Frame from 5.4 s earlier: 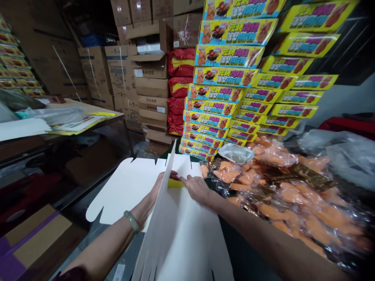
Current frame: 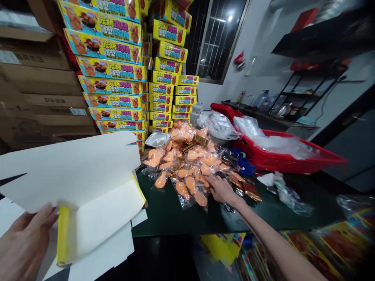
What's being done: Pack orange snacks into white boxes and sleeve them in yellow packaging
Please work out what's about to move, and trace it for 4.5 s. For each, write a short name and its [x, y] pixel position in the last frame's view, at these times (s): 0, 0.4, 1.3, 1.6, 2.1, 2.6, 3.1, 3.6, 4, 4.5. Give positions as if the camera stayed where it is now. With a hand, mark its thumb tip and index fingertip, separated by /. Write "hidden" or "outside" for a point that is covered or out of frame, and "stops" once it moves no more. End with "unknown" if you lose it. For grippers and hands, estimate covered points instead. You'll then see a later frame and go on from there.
white and yellow folding snack box: [106, 191] [112, 184] stops
wooden skewer in clear wrapper: hidden hidden [189, 141] [154, 177] [110, 196] [131, 204] [123, 201] stops
right hand: [212, 188]/[204, 181] [218, 180]/[209, 178] [217, 193]/[218, 186] [219, 186]/[215, 175] [220, 181]/[218, 175] [217, 180]/[211, 180] [213, 175]/[210, 174] [215, 174]/[213, 172] [218, 166]/[219, 169] [232, 157]/[234, 159]

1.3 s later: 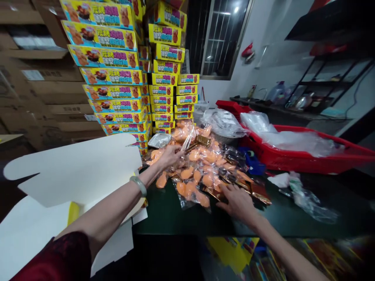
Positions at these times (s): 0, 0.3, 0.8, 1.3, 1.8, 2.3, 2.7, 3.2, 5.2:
wooden skewer in clear wrapper: [187, 141] [151, 177] [113, 195] [132, 204] [124, 200] stops
left hand: [184, 153]/[185, 155] [139, 168]/[144, 173] [97, 197]/[100, 204] [118, 199]/[124, 206] [175, 190]/[184, 194] [182, 173]/[184, 171] [181, 170]/[180, 162] [188, 161]/[184, 164] unknown
right hand: [220, 195]/[221, 187] [222, 188]/[218, 176] [223, 182]/[222, 176] [220, 181]/[215, 181] [217, 175]/[214, 175] [218, 174]/[217, 172] [221, 166]/[222, 170] [234, 156]/[237, 159] unknown

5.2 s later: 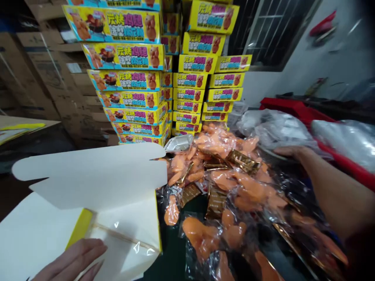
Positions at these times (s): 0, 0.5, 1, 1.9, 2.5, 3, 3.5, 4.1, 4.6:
small red and blue sachet: hidden hidden [247, 171] [189, 184] [91, 235] hidden hidden hidden hidden
small red and white sachet: hidden hidden hidden hidden hidden hidden [272, 214] [91, 249] [78, 243]

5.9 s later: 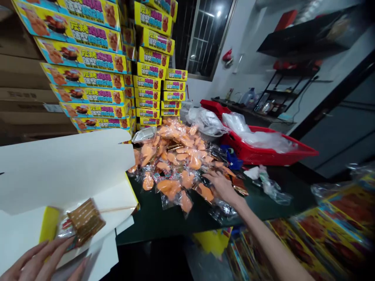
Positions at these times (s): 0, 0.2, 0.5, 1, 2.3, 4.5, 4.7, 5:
white and yellow folding snack box: [82, 197] [82, 197] [82, 197] [82, 197] [82, 197] [127, 187] [133, 181] [140, 178]
black disc in clear wrapper: hidden hidden [182, 187] [95, 198] [123, 200] hidden hidden hidden
right hand: [210, 185]/[200, 177] [209, 177]/[205, 173] [190, 180]/[185, 180] [201, 193]/[206, 180] [225, 174]/[222, 171] [168, 209]/[164, 199] [166, 212]/[165, 196] [216, 188]/[213, 183]

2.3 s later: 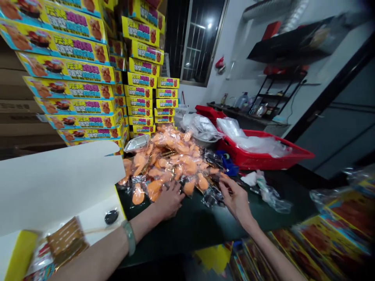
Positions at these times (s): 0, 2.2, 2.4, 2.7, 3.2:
white and yellow folding snack box: [64, 211] [115, 202] [122, 194] [130, 190] [130, 190]
left hand: [180, 205]/[184, 195] [141, 208]/[133, 205] [140, 210]/[139, 196] unknown
right hand: [220, 183]/[217, 180] [160, 225]/[156, 213] [157, 228]/[157, 210] [210, 199]/[207, 193] [234, 182]/[234, 177]

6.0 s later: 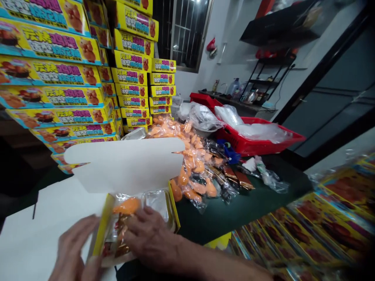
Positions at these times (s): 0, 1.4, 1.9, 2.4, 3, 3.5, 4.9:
white and yellow folding snack box: hidden [140, 201] [140, 201] [140, 201] [138, 201] [139, 200] [118, 270]
wrapped orange drumstick snack: hidden [219, 157] [204, 183] [188, 212] [126, 228] [125, 230] hidden
right hand: [128, 241]/[129, 240] [212, 162]/[213, 151] unknown

